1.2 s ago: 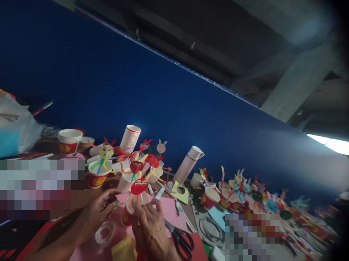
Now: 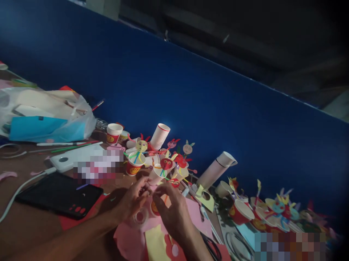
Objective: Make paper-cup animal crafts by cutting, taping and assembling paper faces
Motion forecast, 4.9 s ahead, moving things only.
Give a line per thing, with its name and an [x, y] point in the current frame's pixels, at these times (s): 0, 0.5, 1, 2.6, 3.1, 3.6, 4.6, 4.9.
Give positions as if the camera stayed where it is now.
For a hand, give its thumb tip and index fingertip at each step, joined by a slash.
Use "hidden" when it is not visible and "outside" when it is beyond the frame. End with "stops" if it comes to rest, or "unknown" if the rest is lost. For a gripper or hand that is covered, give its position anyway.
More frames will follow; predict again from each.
red paper cup with red bunny face: [158, 204] [151, 206] [153, 202] [150, 200] [164, 191] [166, 217] [163, 214] [164, 215]
left hand: [152, 191]/[153, 182] [154, 189]/[153, 180] [151, 184]/[152, 185] [151, 190]/[151, 193] [150, 184]/[147, 183] [155, 197]/[152, 197] stops
right hand: [159, 197]/[156, 193] [159, 190]/[154, 166] [158, 193]/[156, 169] [157, 191]/[154, 170] [190, 173]/[190, 170] [167, 178]/[166, 182] [158, 190]/[157, 191] [160, 190]/[161, 191]

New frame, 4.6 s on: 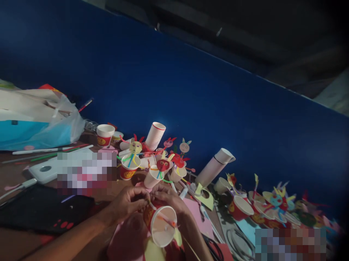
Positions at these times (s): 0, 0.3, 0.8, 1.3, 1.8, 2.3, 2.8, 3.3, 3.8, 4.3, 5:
left hand: [150, 202]/[148, 204] [150, 202]/[149, 205] [151, 203]/[149, 207] [150, 203]/[149, 205] [151, 203]/[149, 205] [154, 201]/[151, 201] [154, 200]/[151, 199] [155, 199]/[151, 199] [154, 199]/[151, 198] [153, 198]/[151, 196] [153, 198]/[149, 199]
right hand: [154, 195]/[153, 196] [157, 196]/[157, 196] [155, 198]/[156, 198] [154, 201]/[155, 200] [151, 202]/[153, 200] [150, 202]/[153, 199] [151, 200]/[153, 197] [150, 200]/[152, 197] [150, 200]/[157, 194] stops

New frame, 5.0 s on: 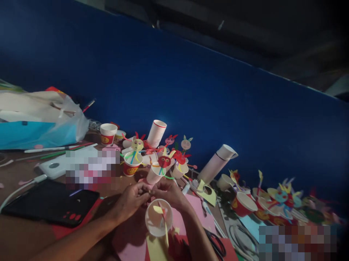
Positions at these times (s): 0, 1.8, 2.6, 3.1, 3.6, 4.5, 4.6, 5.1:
red paper cup with red bunny face: [159, 217] [162, 218] [164, 215] [166, 209] [157, 193] [153, 181] [153, 183] [170, 202]
left hand: [155, 193]/[151, 194] [154, 198]/[156, 192] [154, 196]/[158, 188] [155, 198]/[156, 201] [151, 186]/[145, 190] [145, 181]/[141, 181] [145, 182]/[140, 182] [159, 199]/[155, 202]
right hand: [152, 192]/[155, 195] [158, 180]/[158, 201] [167, 174]/[153, 193] [175, 166]/[159, 181] [182, 165]/[169, 173] [239, 159]/[223, 157] [247, 161]/[230, 159] [229, 162]/[218, 162]

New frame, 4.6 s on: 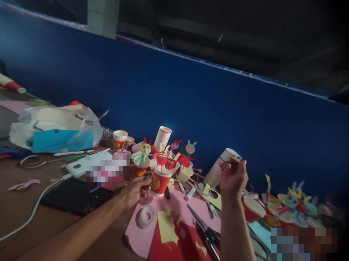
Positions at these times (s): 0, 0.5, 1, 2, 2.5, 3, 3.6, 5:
red paper cup with red bunny face: [160, 182] [176, 199] [190, 226] [168, 180] [173, 176] [170, 179] [164, 179] [150, 160]
black marker pen: [204, 239] [204, 239] [204, 239] hidden hidden hidden hidden [212, 247]
left hand: [153, 181]/[149, 182] [166, 196]/[162, 199] [180, 220]/[176, 220] [160, 182]/[158, 182] [161, 187]/[164, 186] [160, 185]/[162, 189] [162, 186]/[159, 193] [152, 170]/[149, 174]
right hand: [245, 160]/[230, 160] [229, 162]/[219, 163] [249, 164]/[236, 164] [167, 195]/[180, 177] [171, 188]/[186, 174] [171, 192]/[182, 172] [172, 193]/[183, 172] [206, 234]/[208, 240]

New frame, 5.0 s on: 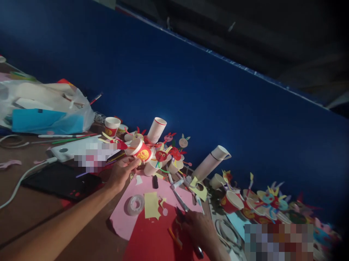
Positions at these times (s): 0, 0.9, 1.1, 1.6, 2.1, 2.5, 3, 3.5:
red paper cup with red bunny face: [140, 151] [137, 150] [138, 149] [137, 143] [141, 143] [143, 143] [141, 144] [155, 156]
black marker pen: [190, 233] [161, 190] [146, 196] [148, 191] [148, 193] [147, 191] [147, 191] [148, 198]
black marker cap: [155, 182] [154, 180] [138, 187] [133, 175] [137, 172] [136, 173] [136, 173] [143, 187]
left hand: [141, 161]/[138, 165] [138, 159]/[135, 166] [139, 157]/[136, 162] [137, 151]/[133, 155] [141, 148]/[137, 153] [142, 150]/[137, 155] [141, 150]/[137, 156] [152, 162]/[147, 171]
right hand: [187, 221]/[188, 226] [157, 188]/[159, 192] [145, 200]/[144, 201] [148, 196]/[143, 198] [153, 198]/[149, 195] [152, 197]/[149, 198] [152, 198]/[150, 201] [149, 202]/[147, 205]

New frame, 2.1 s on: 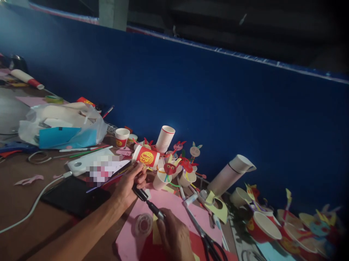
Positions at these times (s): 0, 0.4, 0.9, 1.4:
red paper cup with red bunny face: [146, 157] [148, 158] [146, 159] [162, 172]
black marker pen: [156, 212] [156, 209] [156, 209] [155, 219]
black marker cap: [140, 194] [139, 194] [140, 194] [149, 211]
left hand: [146, 164]/[142, 169] [147, 166]/[143, 171] [146, 165]/[142, 172] [158, 179]/[153, 189]
right hand: [161, 220]/[157, 216] [160, 219]/[158, 219] [161, 221]/[158, 222] [157, 225]/[155, 227]

